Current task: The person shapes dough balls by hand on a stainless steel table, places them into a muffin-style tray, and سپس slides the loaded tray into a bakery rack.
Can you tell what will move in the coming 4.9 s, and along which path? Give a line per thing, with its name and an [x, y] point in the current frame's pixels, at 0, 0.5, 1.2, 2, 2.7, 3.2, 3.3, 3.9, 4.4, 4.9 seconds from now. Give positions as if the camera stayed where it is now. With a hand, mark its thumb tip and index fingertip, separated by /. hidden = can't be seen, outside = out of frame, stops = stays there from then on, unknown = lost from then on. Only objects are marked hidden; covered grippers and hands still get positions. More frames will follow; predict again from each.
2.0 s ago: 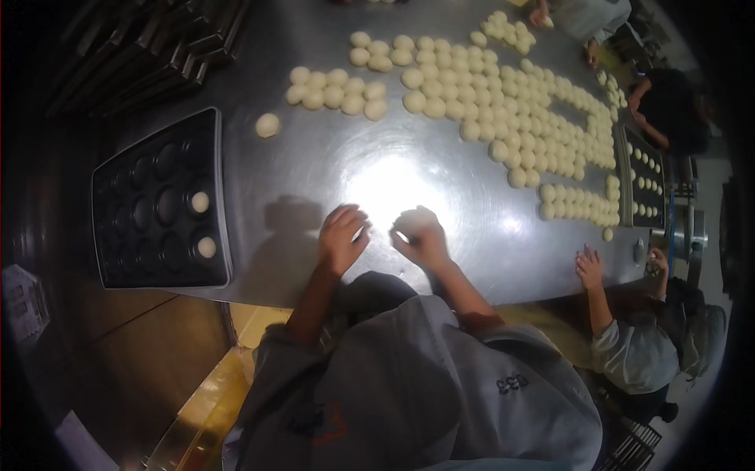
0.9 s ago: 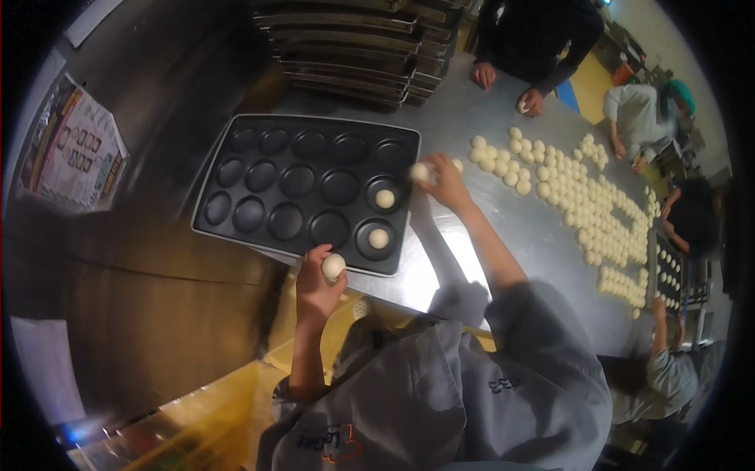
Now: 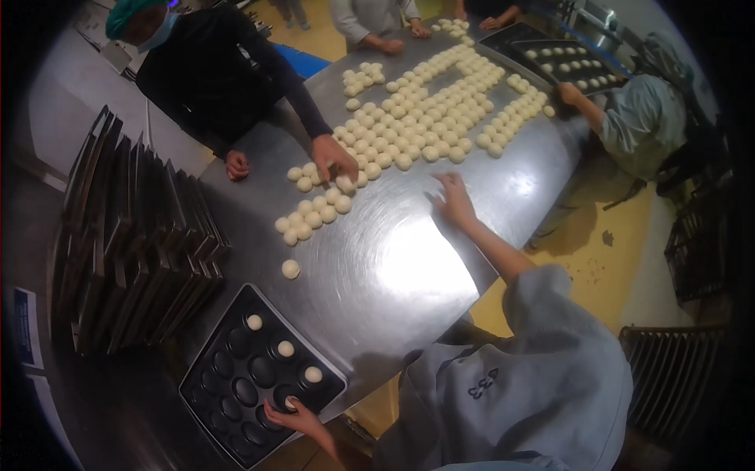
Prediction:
dough ball: hidden hidden [418, 302] [418, 282] [412, 262] [419, 275] [401, 290] [397, 257] [402, 270] [313, 420]
dough ball: hidden [405, 195] [454, 257] [452, 248] [430, 232] [444, 252] [466, 221] [429, 229] [443, 226] [387, 270]
left hand: [288, 397]/[264, 399] [374, 281]/[352, 277] [415, 290]/[410, 283] [417, 272]/[414, 269] [415, 258]/[412, 253] [423, 266]/[419, 262] [406, 280]/[403, 275] [406, 256]/[402, 251] [406, 275]/[397, 259] [321, 414]/[296, 414]
right hand: [433, 195]/[433, 176] [410, 194]/[400, 178] [449, 263]/[445, 256] [447, 250]/[442, 244] [428, 235]/[426, 229] [443, 259]/[439, 250] [460, 239]/[457, 232] [423, 229]/[420, 227] [444, 232]/[436, 218] [391, 272]/[385, 258]

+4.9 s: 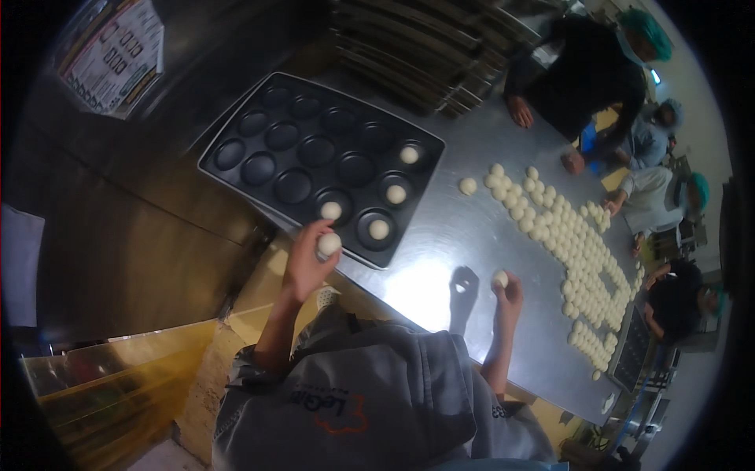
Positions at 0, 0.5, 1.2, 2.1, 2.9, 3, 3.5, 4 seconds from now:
dough ball: [329, 245] [292, 188] [289, 187] [296, 187] stops
dough ball: [500, 279] [363, 200] [351, 169] stops
dough ball: hidden hidden hidden hidden [563, 294] [550, 296] [523, 330] [524, 326]
left hand: [338, 252]/[331, 223] [302, 193]/[300, 171] [295, 195]/[295, 181] [436, 253]/[447, 233] [450, 276]/[459, 258] [469, 268]/[470, 252] [439, 257]/[451, 259] [445, 270]/[455, 271]
right hand: [496, 282]/[502, 273] [363, 210]/[370, 191] [360, 167]/[366, 155] [530, 312]/[543, 315] [558, 293]/[562, 297] [548, 293]/[547, 293] [528, 332]/[520, 324] [528, 331]/[527, 314]

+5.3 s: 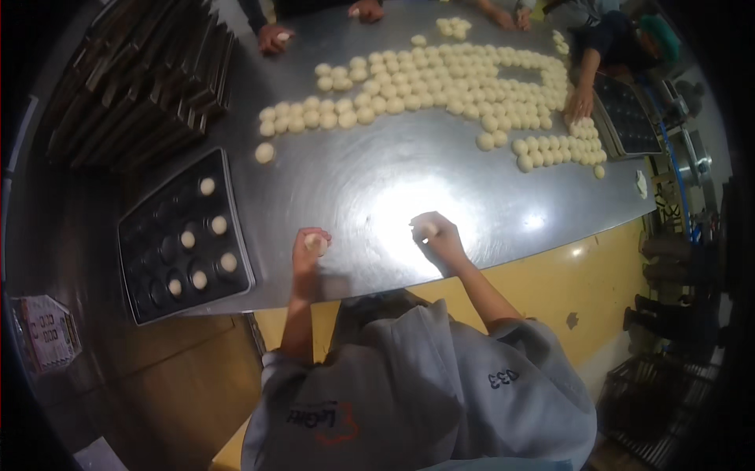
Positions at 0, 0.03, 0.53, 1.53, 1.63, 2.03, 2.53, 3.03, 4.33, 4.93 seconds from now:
dough ball: [429, 231] [424, 243] [420, 258] [430, 192] [397, 185] [402, 187] [429, 227] [414, 185] [437, 202] [174, 244]
dough ball: [315, 244] [320, 252] [334, 269] [315, 212] [336, 199] [342, 201] [337, 241] [347, 200] [355, 216] [196, 335]
left hand: [320, 243]/[324, 230] [328, 254]/[330, 242] [346, 259]/[345, 254] [326, 206]/[325, 202] [344, 200]/[342, 195] [350, 206]/[348, 201] [352, 225]/[348, 220] [353, 206]/[352, 200] [353, 227]/[353, 210] [204, 338]/[189, 327]
right hand: [424, 228]/[419, 221] [418, 245]/[414, 237] [407, 253]/[406, 247] [416, 192]/[418, 185] [394, 192]/[396, 185] [402, 197]/[407, 189] [420, 220]/[422, 212] [410, 195]/[411, 190] [437, 210]/[433, 193] [185, 243]/[174, 231]

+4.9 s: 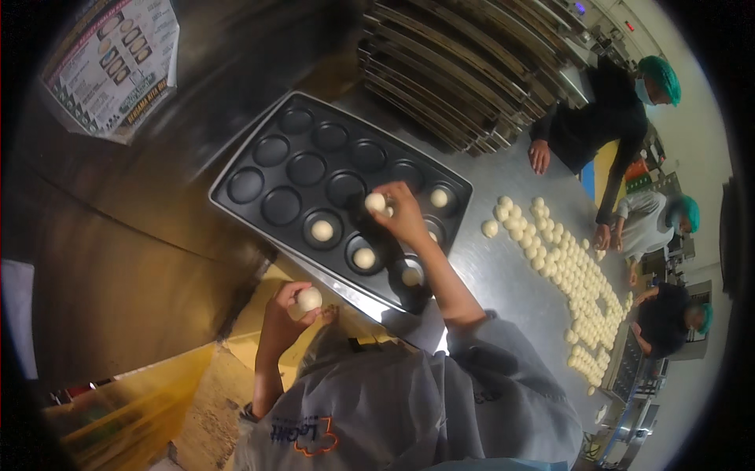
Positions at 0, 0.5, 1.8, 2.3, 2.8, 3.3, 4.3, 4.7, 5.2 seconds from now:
dough ball: [375, 203] [406, 176] stops
dough ball: [309, 299] [345, 199] [349, 191] stops
dough ball: [491, 228] [491, 228] [484, 217] [501, 331] [511, 311] [500, 315] [534, 312] [526, 312] [514, 321]
dough ball: [501, 213] [501, 213] [472, 232] [463, 300] [481, 280] [491, 304] [481, 271] [480, 270] [481, 296]
left hand: [320, 311]/[311, 287] [346, 210]/[346, 189] [478, 212]/[474, 203] [458, 308]/[464, 290] [474, 292]/[478, 286] [488, 301]/[490, 297] [480, 282]/[481, 277] [479, 281]/[481, 278] [477, 298]/[479, 294]
right hand: [382, 213]/[386, 192] [415, 199]/[430, 176] [527, 353]/[529, 351] [499, 331]/[511, 324] [499, 313]/[512, 305] [493, 318]/[499, 314] [521, 312]/[525, 311] [516, 310]/[520, 310] [508, 316]/[510, 319]

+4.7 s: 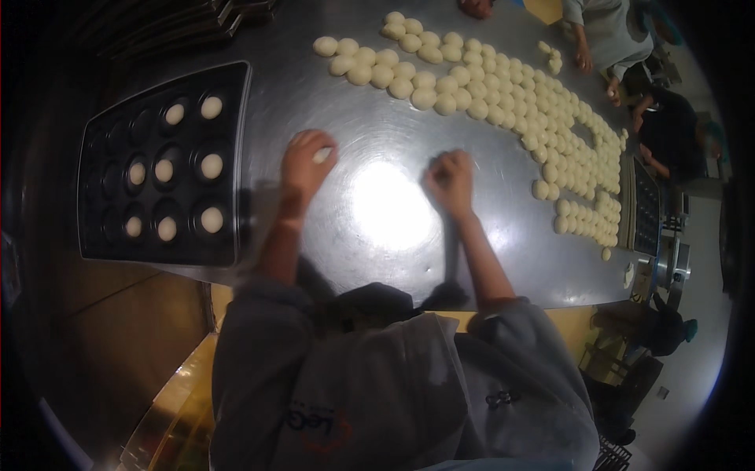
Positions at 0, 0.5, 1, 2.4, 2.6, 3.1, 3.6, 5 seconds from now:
dough ball: [438, 179] [414, 203] [439, 228] [468, 190] [478, 197] [160, 121] [106, 183] [109, 177]
dough ball: [321, 154] [343, 187] [320, 205] [312, 188] [205, 211] [124, 219] [116, 227] [109, 226]
left hand: [337, 165]/[336, 161] [348, 188]/[347, 182] [331, 194]/[330, 189] [315, 200]/[310, 178] [215, 223]/[199, 186] [132, 219]/[117, 214] [120, 220]/[111, 215] [251, 198]/[251, 162]
right hand: [426, 180]/[432, 178] [409, 196]/[415, 199] [429, 214]/[431, 210] [462, 189]/[472, 172] [471, 192]/[479, 182] [173, 124]/[174, 99] [134, 190]/[118, 168] [342, 171]/[344, 149]

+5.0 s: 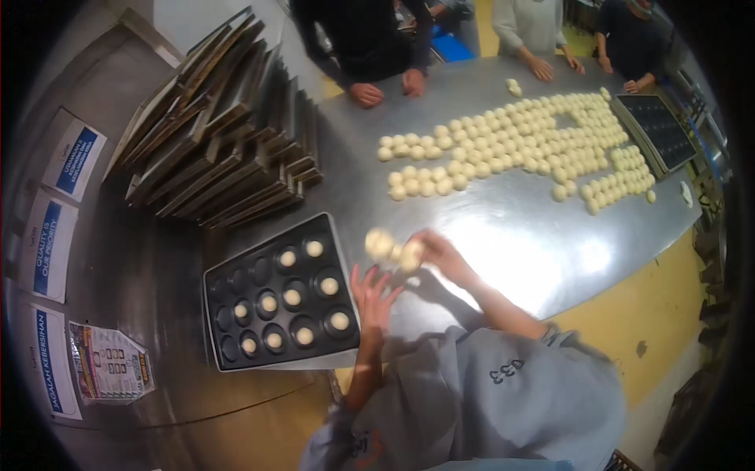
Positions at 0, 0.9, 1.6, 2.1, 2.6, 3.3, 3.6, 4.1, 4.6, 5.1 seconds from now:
dough ball: [409, 256] [517, 272] [518, 285] [520, 262] [500, 245] [510, 266] [501, 286] [516, 271] [509, 254] [499, 242]
dough ball: [394, 252] [500, 275] [392, 293] [408, 312] [419, 289] [425, 300] [446, 304] [432, 291] [425, 273] [437, 265]
dough ball: [377, 243] [401, 216] stops
left hand: [364, 289]/[356, 271] [447, 255]/[431, 236] [402, 285]/[404, 289] [419, 306]/[404, 284] [434, 289]/[432, 283] [430, 292]/[431, 287] [455, 295]/[453, 291] [439, 282]/[438, 278] [437, 272]/[436, 266] [445, 270]/[443, 265]
right hand: [413, 255]/[409, 242] [526, 268]/[514, 259] [519, 264]/[513, 278] [507, 264]/[512, 241] [493, 254]/[493, 244] [499, 267]/[498, 253] [491, 286]/[491, 280] [501, 268]/[503, 266] [499, 255]/[503, 250] [493, 253]/[495, 247]

